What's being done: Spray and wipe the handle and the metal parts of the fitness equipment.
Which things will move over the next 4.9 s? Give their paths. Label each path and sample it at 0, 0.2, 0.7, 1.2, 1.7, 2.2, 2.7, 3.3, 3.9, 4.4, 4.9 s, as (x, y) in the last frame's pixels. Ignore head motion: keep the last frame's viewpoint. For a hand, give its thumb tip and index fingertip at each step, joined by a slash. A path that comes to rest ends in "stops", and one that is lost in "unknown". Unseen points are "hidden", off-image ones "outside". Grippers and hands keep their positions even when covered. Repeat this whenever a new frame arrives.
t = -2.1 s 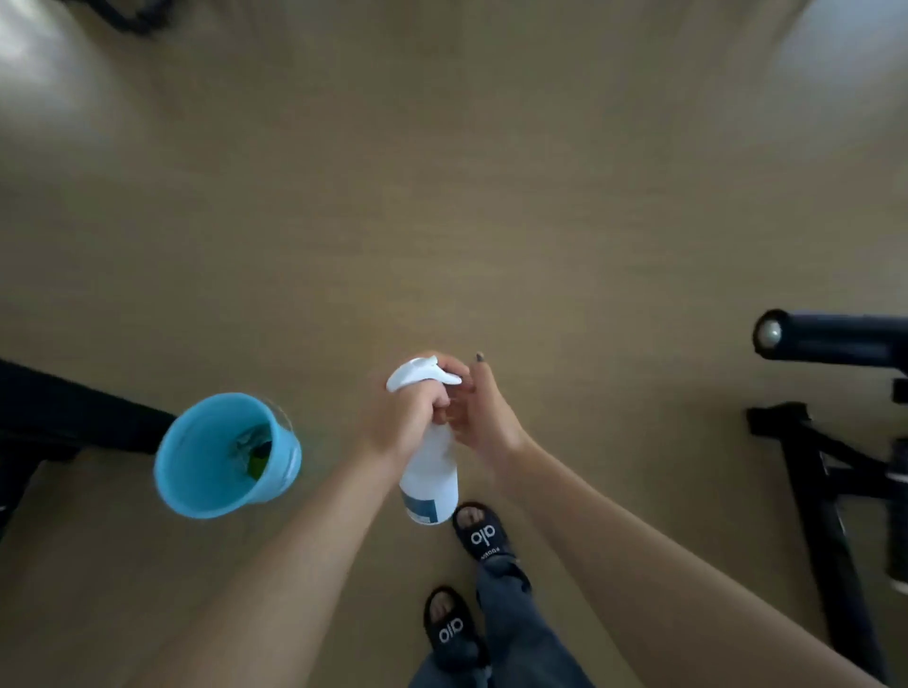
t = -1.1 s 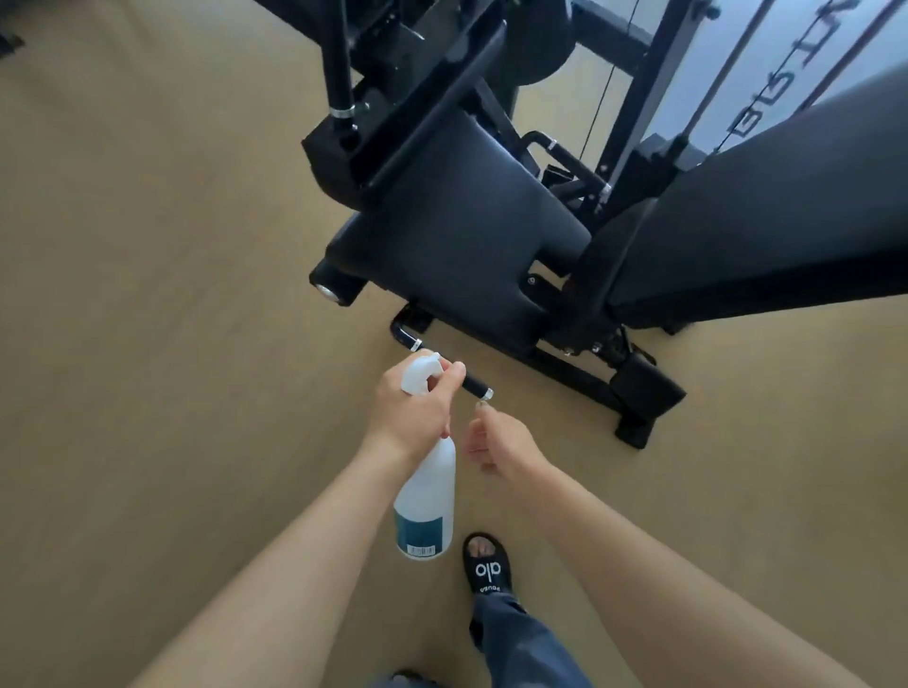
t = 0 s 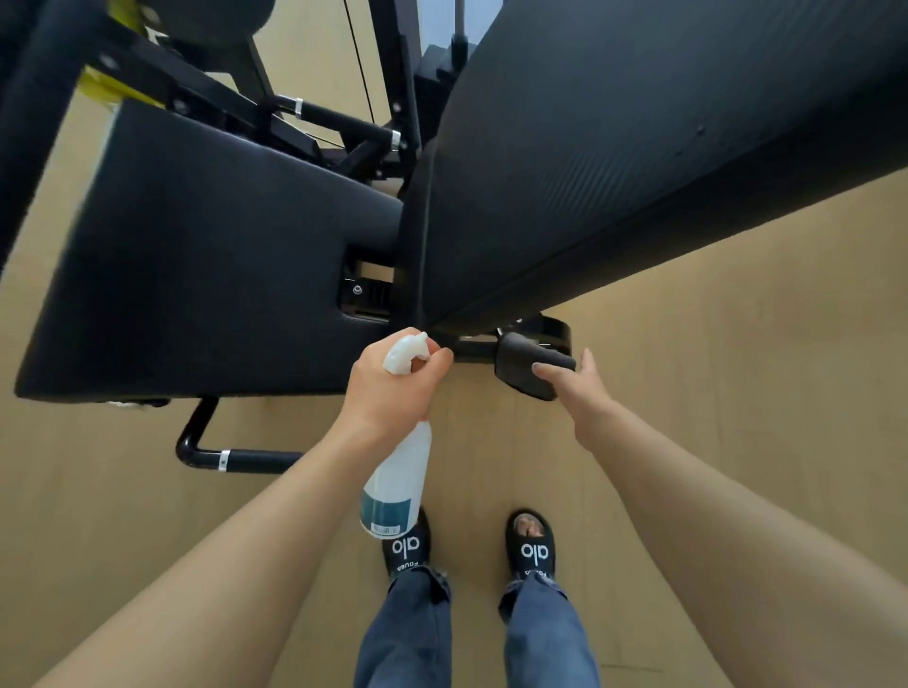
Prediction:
white spray bottle: (400, 454) (401, 463) (373, 464) (138, 581) outside outside outside outside outside outside outside
dark gray towel: (531, 366) (529, 363) (480, 413) (255, 371) (168, 339) outside outside outside outside outside outside
left hand: (442, 351)/(437, 370) (438, 361)/(433, 380) (415, 334)/(414, 357) (142, 325)/(165, 383) outside outside outside outside outside outside outside
right hand: (535, 362)/(585, 349) (538, 354)/(576, 348) (486, 372)/(490, 365) (149, 333)/(167, 195) (134, 293)/(124, 295) outside unknown

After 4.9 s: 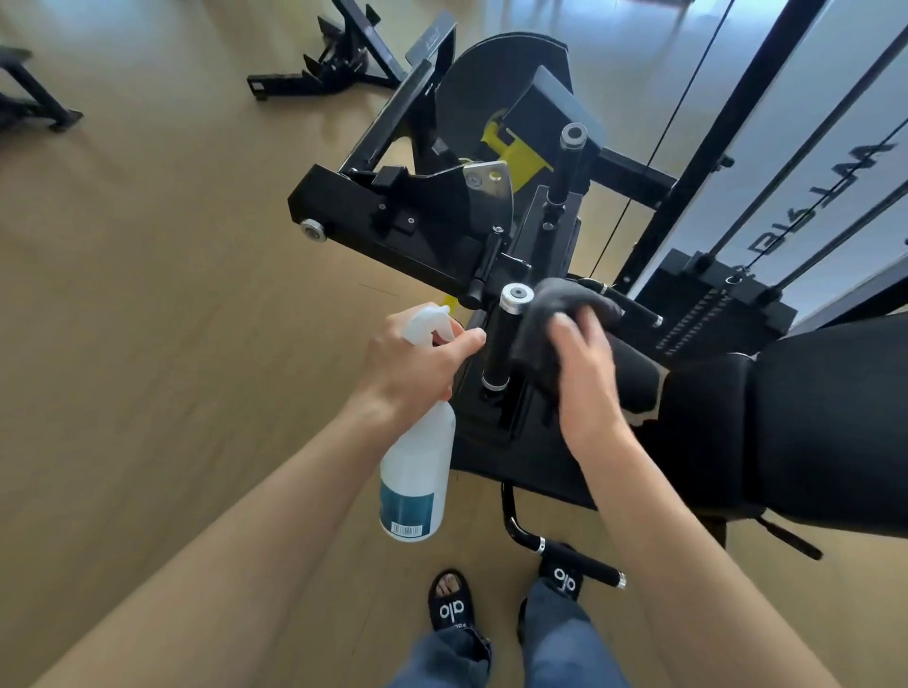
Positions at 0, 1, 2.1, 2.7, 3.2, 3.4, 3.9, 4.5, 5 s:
white spray bottle: (420, 437) (428, 399) (381, 389) (376, 407) (380, 405) (382, 397) (389, 392) (385, 411) (394, 421)
dark gray towel: (553, 329) (493, 310) (508, 315) (499, 358) (495, 348) (517, 311) (514, 318) (498, 353) (573, 374)
left hand: (478, 324)/(460, 347) (442, 307)/(445, 323) (441, 316)/(435, 328) (440, 338)/(434, 349) (446, 340)/(439, 351) (446, 332)/(439, 343) (451, 323)/(445, 335) (453, 338)/(446, 351) (458, 353)/(444, 365)
right hand: (540, 311)/(536, 300) (507, 269)/(496, 290) (484, 297)/(503, 302) (477, 346)/(506, 340) (466, 350)/(481, 344) (492, 295)/(508, 303) (483, 305)/(497, 310) (471, 361)/(490, 345) (578, 366)/(580, 352)

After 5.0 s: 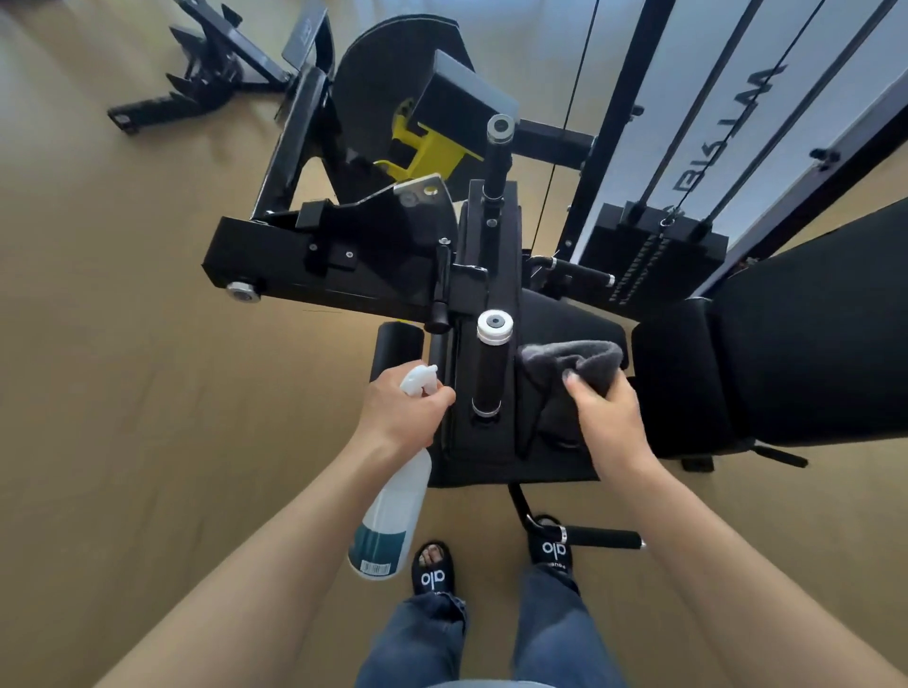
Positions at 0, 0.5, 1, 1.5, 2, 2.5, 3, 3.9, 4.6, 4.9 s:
white spray bottle: (396, 485) (413, 451) (438, 492) (437, 494) (439, 492) (442, 495) (444, 493) (425, 491) (317, 511) (327, 510)
dark gray towel: (565, 380) (595, 324) (488, 299) (495, 304) (480, 251) (486, 313) (499, 387) (503, 427) (440, 392) (439, 366)
left hand: (442, 390)/(432, 409) (454, 361)/(436, 380) (450, 392)/(439, 414) (453, 390)/(436, 417) (453, 391)/(441, 413) (452, 392)/(438, 416) (453, 389)/(443, 409) (453, 391)/(443, 411) (372, 411)/(366, 427) (372, 414)/(369, 429)
right hand: (567, 371)/(566, 356) (574, 342)/(570, 327) (491, 355)/(484, 312) (499, 348)/(486, 303) (472, 272)/(463, 244) (500, 348)/(467, 326) (519, 417)/(485, 371) (471, 467)/(493, 413) (445, 439)/(444, 384) (461, 415)/(452, 365)

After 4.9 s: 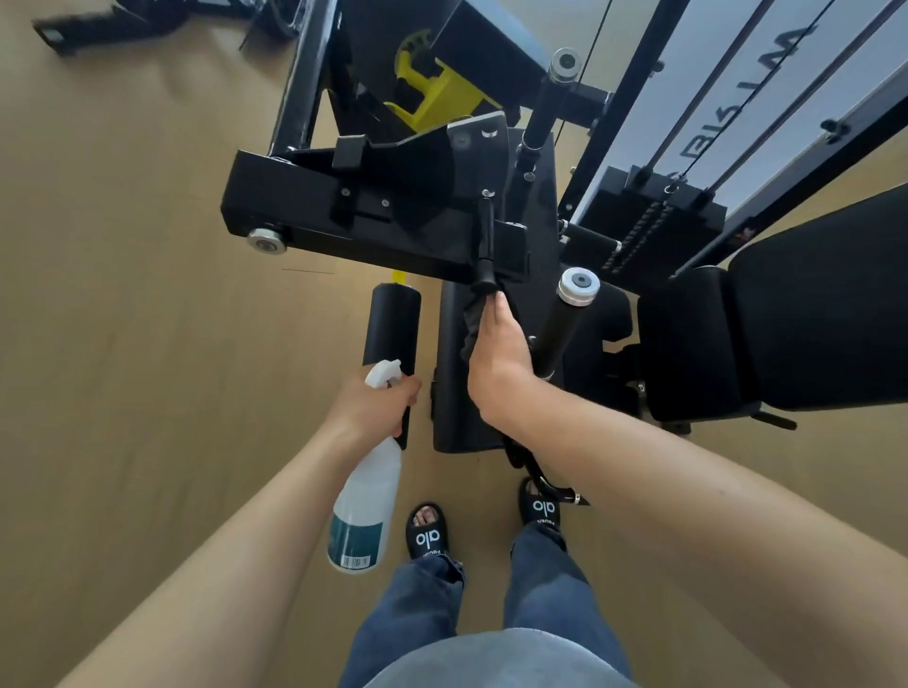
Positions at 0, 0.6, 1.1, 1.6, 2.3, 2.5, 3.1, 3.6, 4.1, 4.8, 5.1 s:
white spray bottle: (369, 479) (364, 479) (398, 428) (432, 366) (460, 368) (463, 367) (440, 396) (425, 376) (432, 354) (479, 288) (492, 276)
dark gray towel: (475, 329) (476, 340) (516, 343) (629, 193) (492, 231) (467, 231) (463, 277) (443, 286) (512, 254) (534, 259) (529, 177)
left hand: (414, 379)/(406, 396) (418, 374)/(411, 395) (456, 330)/(442, 347) (491, 259)/(462, 284) (477, 275)/(467, 290) (478, 274)/(470, 293) (444, 318)/(444, 324) (421, 296)/(425, 293) (433, 270)/(438, 279) (531, 208)/(519, 221) (541, 194)/(529, 207)
right hand: (500, 381)/(488, 329) (492, 386)/(482, 335) (539, 294)/(512, 318) (668, 172)/(622, 166) (492, 250)/(481, 233) (476, 254)/(456, 238) (472, 294)/(459, 284) (439, 288)/(464, 288) (503, 287)/(506, 238) (539, 293)/(525, 259) (529, 202)/(516, 176)

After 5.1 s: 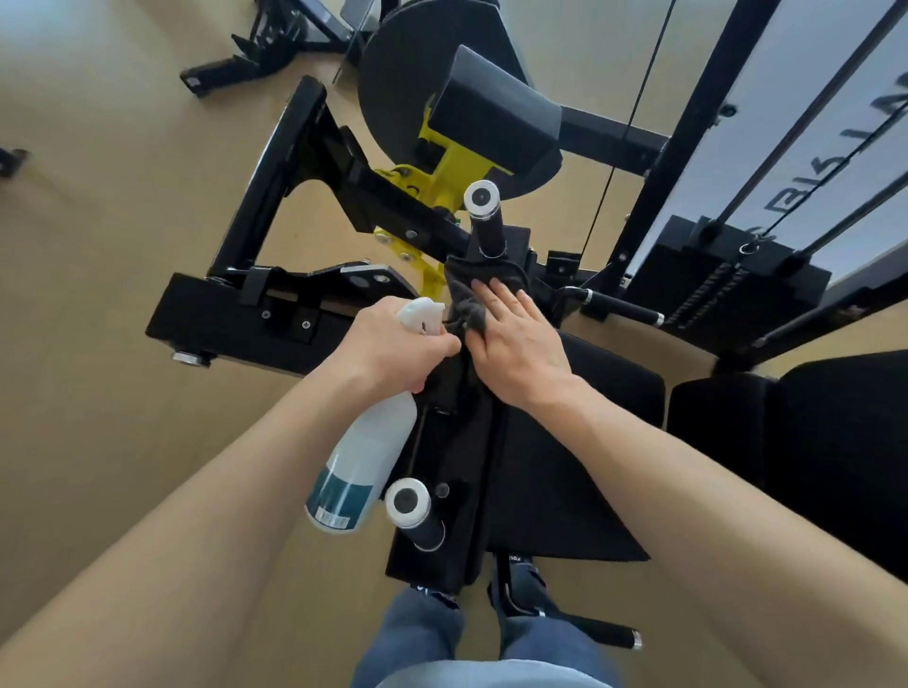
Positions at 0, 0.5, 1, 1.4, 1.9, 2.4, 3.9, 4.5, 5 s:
white spray bottle: (372, 433) (409, 413) (416, 387) (388, 374) (365, 355) (361, 315) (352, 327) stops
dark gray towel: (478, 291) (523, 343) (590, 253) (582, 242) (534, 218) (467, 193) (493, 218) (488, 201) (485, 189)
left hand: (451, 336)/(436, 350) (484, 304)/(469, 326) (473, 264)/(462, 297) (438, 220)/(422, 274) (426, 182)/(404, 241) (407, 142)/(396, 209) (407, 195)/(395, 228) (406, 195)/(401, 218) (409, 204)/(398, 230)
right hand: (470, 322)/(469, 285) (528, 345)/(513, 337) (647, 230)/(594, 219) (651, 218)/(575, 214) (584, 196)/(524, 188) (448, 208)/(465, 182) (454, 206)/(482, 203) (448, 195)/(479, 191) (446, 156)/(462, 165)

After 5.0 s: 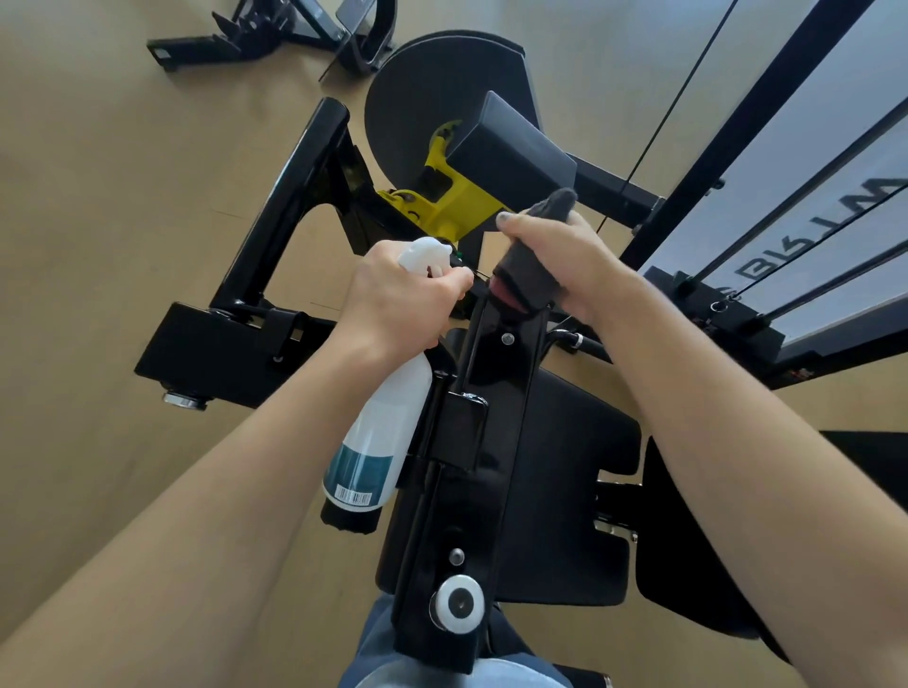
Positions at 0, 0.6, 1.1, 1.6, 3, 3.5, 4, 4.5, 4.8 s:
white spray bottle: (386, 393) (416, 427) (496, 455) (509, 432) (432, 293) (434, 307) (433, 291) (468, 274) (460, 294)
dark gray towel: (533, 258) (622, 353) (623, 350) (604, 297) (527, 262) (523, 261) (519, 260) (523, 380) (534, 310)
left hand: (460, 268)/(442, 290) (523, 295)/(481, 340) (567, 330)/(542, 360) (559, 277)/(529, 328) (463, 221)/(461, 242) (461, 239)/(459, 253) (463, 218)/(462, 236) (493, 174)/(497, 193) (484, 200)/(486, 215)
right hand: (498, 220)/(511, 231) (645, 338)/(632, 325) (652, 338)/(641, 326) (607, 274)/(604, 272) (519, 267)/(505, 287) (480, 318)/(464, 318) (520, 259)/(517, 282) (527, 385)/(539, 366) (551, 304)/(548, 292)

